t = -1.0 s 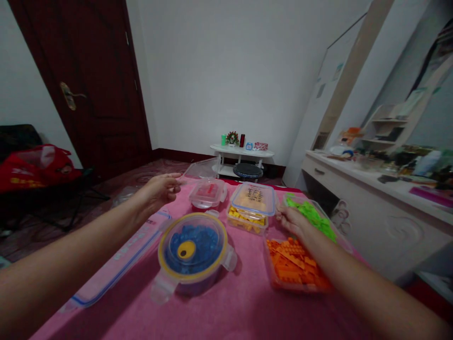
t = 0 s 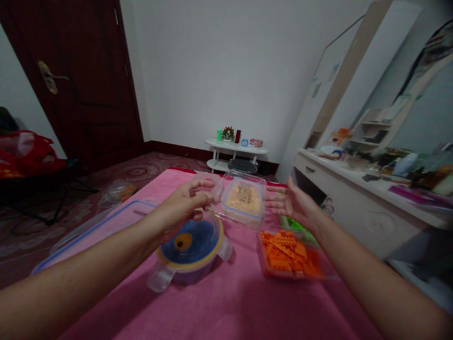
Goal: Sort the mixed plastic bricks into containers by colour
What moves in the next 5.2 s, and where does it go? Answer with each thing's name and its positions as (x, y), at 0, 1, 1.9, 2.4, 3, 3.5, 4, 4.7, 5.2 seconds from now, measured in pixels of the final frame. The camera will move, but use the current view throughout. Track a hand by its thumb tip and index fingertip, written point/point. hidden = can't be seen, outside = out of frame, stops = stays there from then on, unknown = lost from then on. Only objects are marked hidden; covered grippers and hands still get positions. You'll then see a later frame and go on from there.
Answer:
large blue-rimmed lid with writing: (99, 231) (99, 231) (99, 231) (71, 204) (296, 171) (300, 201) (302, 214) stops
clear rectangular lid: (241, 198) (297, 253) (299, 268) (300, 286) (300, 286) hidden hidden hidden hidden
clear rectangular plastic lid: hidden (78, 239) (78, 239) (53, 196) (275, 162) (308, 289) (305, 277) (307, 279) (321, 276)
left hand: (217, 199)/(216, 184) (262, 225)/(267, 225) (188, 256)/(208, 239) (47, 218)/(79, 208) (275, 211)/(274, 198) (262, 305)/(263, 258) (270, 276)/(268, 247) (278, 283)/(287, 282) (272, 271)/(260, 241)
right hand: (282, 180)/(268, 193) (331, 252)/(324, 245) unknown

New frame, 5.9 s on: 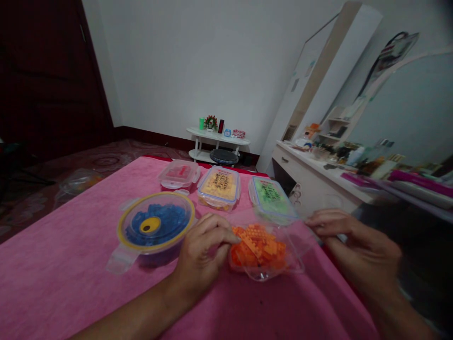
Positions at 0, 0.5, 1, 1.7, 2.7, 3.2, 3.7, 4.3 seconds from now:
clear rectangular plastic lid: (273, 247) (268, 250) (260, 244) (263, 249) (306, 281) (320, 304) (320, 304) hidden
clear rectangular container for orange bricks: (260, 250) (260, 250) (260, 250) (260, 250) (260, 250) (251, 247) (208, 227) (223, 212)
round clear container: (158, 237) (158, 237) (158, 237) (158, 237) (156, 235) (139, 223) (126, 214) (138, 213)
round yellow-rimmed lid: (156, 222) (156, 222) (156, 222) (156, 222) (156, 219) (138, 206) (124, 196) (138, 201)
left hand: (227, 241)/(239, 245) (237, 242)/(235, 247) (236, 235)/(230, 229) (238, 240)/(228, 242) (149, 250)/(153, 210) unknown
right hand: (318, 230)/(321, 239) (283, 223)/(281, 221) (274, 222)/(273, 221) (279, 221)/(276, 221) (317, 262)/(314, 264) (289, 247)/(285, 247) (240, 229)/(247, 229) (245, 222)/(241, 219)

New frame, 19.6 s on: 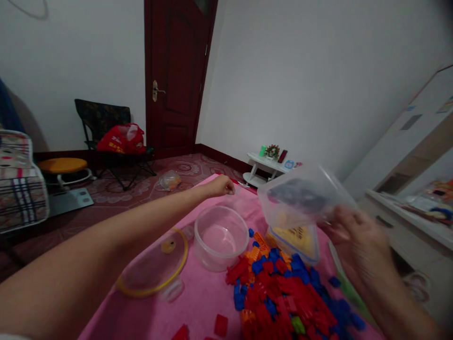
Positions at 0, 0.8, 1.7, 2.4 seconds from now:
clear container for red bricks: (304, 198) (251, 216) stops
left hand: (228, 190)/(231, 191) (204, 228)/(215, 222) (213, 230)/(215, 219) (216, 241)/(218, 220)
right hand: (334, 205)/(338, 210) (291, 233)/(290, 231) (318, 261)/(307, 251) (307, 256)/(300, 245)

